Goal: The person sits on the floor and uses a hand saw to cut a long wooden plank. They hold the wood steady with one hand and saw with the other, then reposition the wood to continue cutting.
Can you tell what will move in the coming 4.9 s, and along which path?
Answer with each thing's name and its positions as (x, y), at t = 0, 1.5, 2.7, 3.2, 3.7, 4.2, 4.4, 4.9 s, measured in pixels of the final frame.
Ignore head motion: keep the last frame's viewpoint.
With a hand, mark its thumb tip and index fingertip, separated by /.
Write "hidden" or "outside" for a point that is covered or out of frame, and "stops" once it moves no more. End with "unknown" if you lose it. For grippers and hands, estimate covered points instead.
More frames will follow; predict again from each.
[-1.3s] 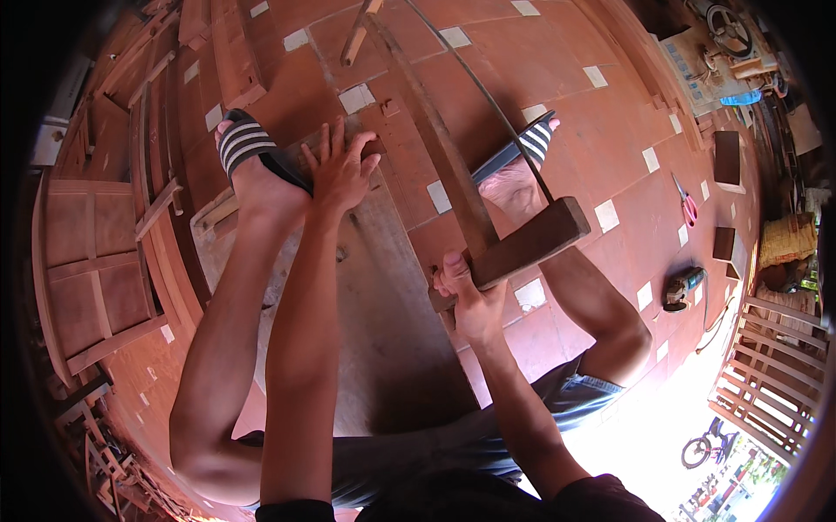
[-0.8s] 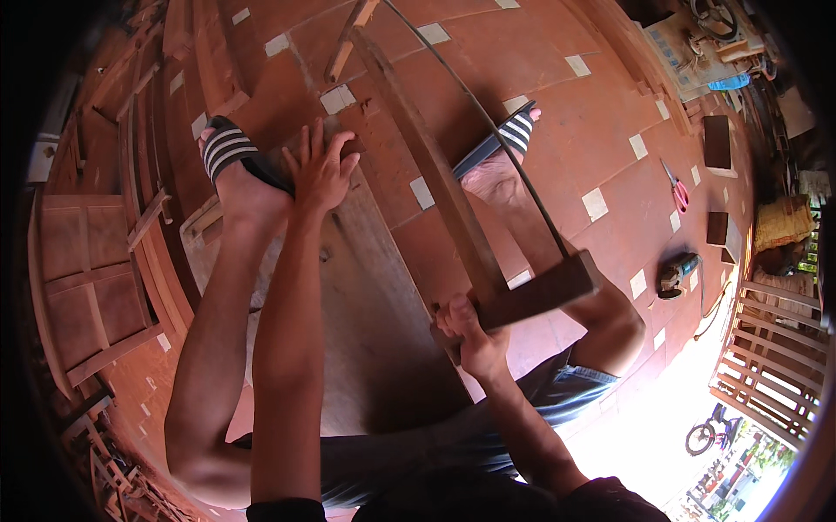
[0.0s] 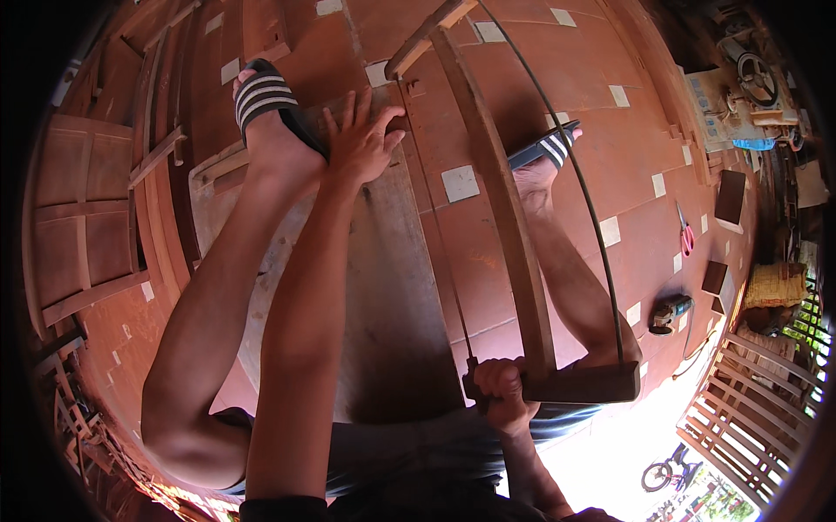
wooden frame saw: (500, 189) (480, 118) (510, 194) (467, 109) (499, 163) (497, 160) (506, 176) (485, 133)
right hand: (507, 362)/(504, 375) (480, 217)/(480, 233) (521, 374)/(515, 396) (472, 199)/(476, 218) (514, 336)/(511, 353) (511, 318)/(512, 334) (515, 358)/(515, 367) (496, 272)/(495, 295)

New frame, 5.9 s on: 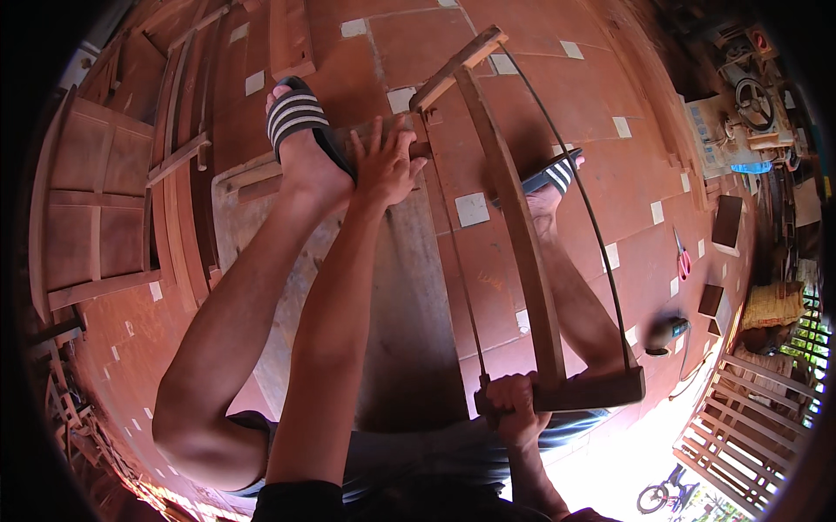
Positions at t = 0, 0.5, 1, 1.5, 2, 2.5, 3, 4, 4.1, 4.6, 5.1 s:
wooden frame saw: (513, 209) (478, 131) (505, 183) (478, 129) (509, 180) (485, 140) (514, 196) (479, 142) (479, 139) (492, 153) (474, 123)
left hand: (420, 158)/(410, 138) (419, 157)/(408, 137) (423, 162)/(411, 138) (426, 159)/(409, 122) (426, 158)/(409, 121) (425, 158)/(409, 121) (424, 157)/(408, 120) (423, 160)/(406, 120) (424, 160)/(407, 121) stops
right hand: (522, 370)/(517, 392) (485, 223)/(488, 243) (514, 342)/(511, 355) (490, 223)/(491, 242) (516, 334)/(517, 359) (487, 247)/(489, 263) (516, 345)/(516, 369) (491, 244)/(493, 264) (489, 244)/(491, 264) (504, 283)/(503, 298) (486, 215)/(486, 231)

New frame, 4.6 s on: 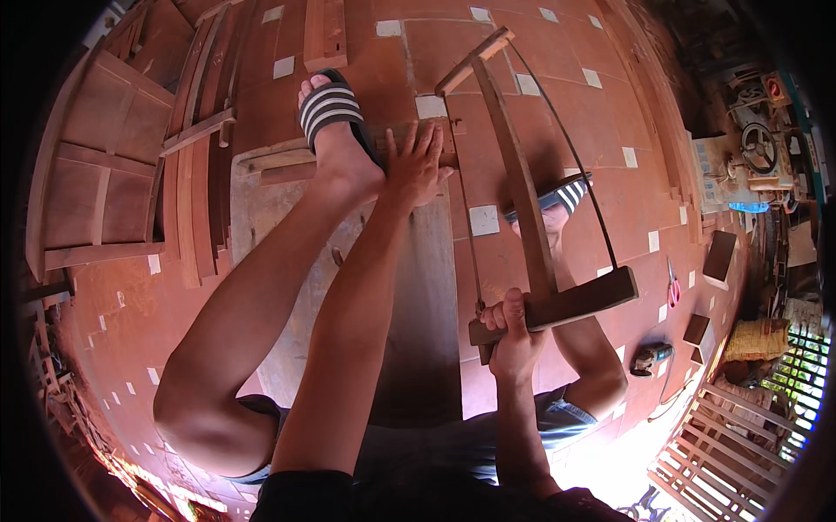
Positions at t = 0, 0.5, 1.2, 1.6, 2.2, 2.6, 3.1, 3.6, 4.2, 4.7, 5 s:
wooden frame saw: (517, 172) (501, 142) (528, 123) (515, 146) (522, 186) (495, 123) (502, 134) (515, 146) (520, 183) (527, 203) (521, 175)
right hand: (517, 292)/(513, 305) (503, 228)/(501, 243) (522, 186)/(522, 207) (512, 218)/(511, 239) (517, 317)/(514, 336) (497, 207)/(497, 223) (500, 213)/(500, 228) (508, 242)/(505, 255) (513, 281)/(508, 295) (518, 315)/(510, 329) (509, 266)/(506, 286)

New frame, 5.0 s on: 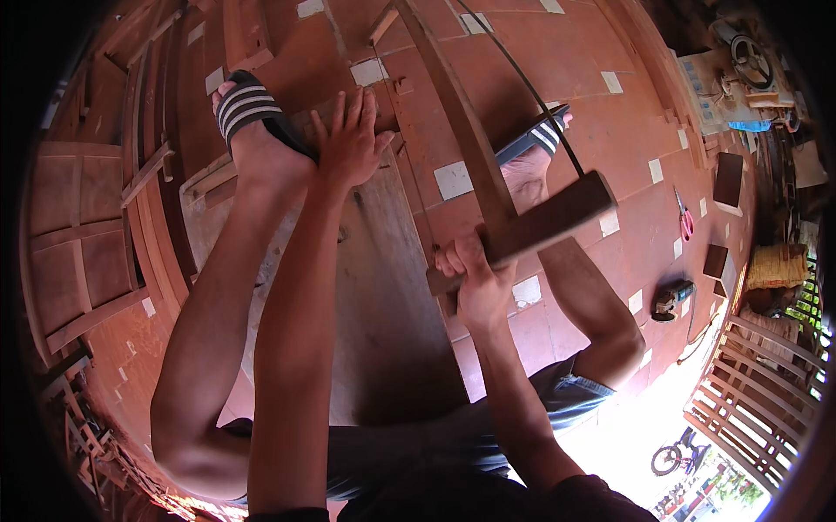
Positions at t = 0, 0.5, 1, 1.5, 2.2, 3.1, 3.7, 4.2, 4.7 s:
wooden frame saw: (464, 120) (494, 180) (492, 178) (507, 199) (474, 127) (484, 146) (468, 137) (467, 136) (463, 129)
wooden plank: (308, 138) (308, 141) (307, 141) (308, 141) (312, 138) (307, 176) (295, 153) (309, 130) (320, 119)
left hand: (388, 131)/(368, 92) (385, 133)/(365, 93) (383, 130)/(363, 91) (384, 129)/(364, 89) (390, 131)/(369, 92) (381, 174)/(379, 144) (378, 139)/(380, 117) (371, 134)/(363, 130) (385, 130)/(379, 114)
right hand: (471, 235)/(474, 258) (518, 366)/(514, 386) (517, 359)/(512, 379) (532, 394)/(527, 411) (473, 219)/(479, 249) (504, 263)/(510, 266) (508, 262)/(508, 262) (507, 261)/(508, 257) (503, 257)/(509, 258)

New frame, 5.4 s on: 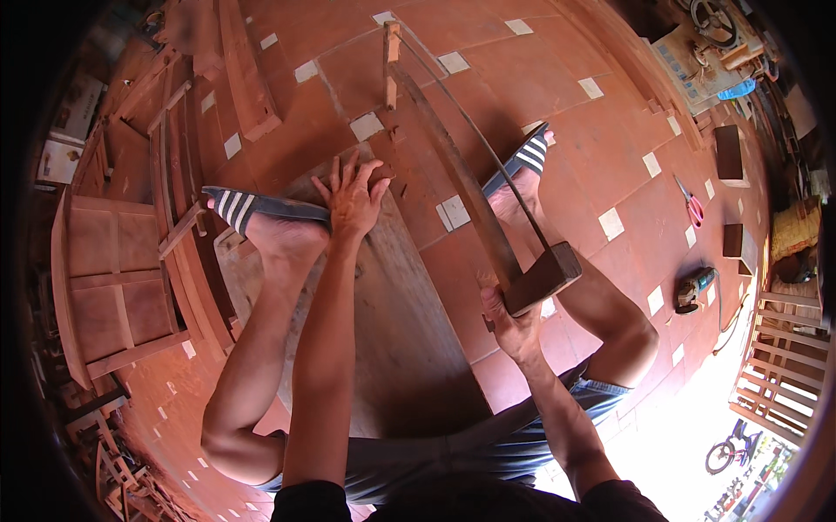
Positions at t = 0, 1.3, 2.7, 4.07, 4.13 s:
wooden frame saw: (457, 170) (454, 185) (458, 189) (435, 156) (433, 146)
right hand: (487, 289)/(489, 297) (478, 316)/(477, 335) (498, 322)/(500, 348) (493, 299)/(499, 319) (475, 259)/(480, 279)

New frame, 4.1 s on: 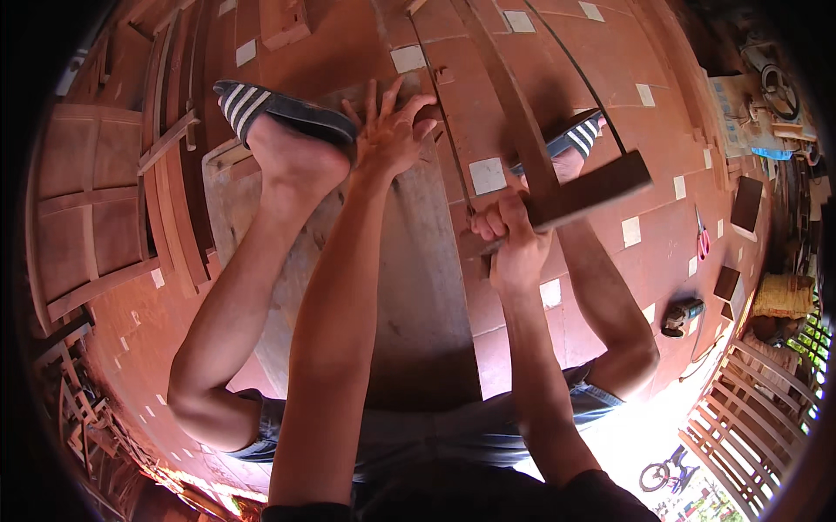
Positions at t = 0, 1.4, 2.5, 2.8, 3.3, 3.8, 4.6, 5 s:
wooden frame saw: (509, 94) (532, 162) (496, 87) (507, 107) (503, 101) (531, 166) (532, 168) (501, 102)
left hand: (428, 120)/(427, 99) (427, 114)/(419, 94) (400, 73)/(391, 73) (399, 73)/(390, 75) (407, 71)/(391, 73) stops
right hand: (527, 234)/(524, 256) (539, 339)/(532, 361) (497, 197)/(500, 227) (514, 239)/(516, 264) (504, 239)/(506, 260) (540, 368)/(531, 388) (542, 366)/(532, 386) (503, 205)/(505, 231)

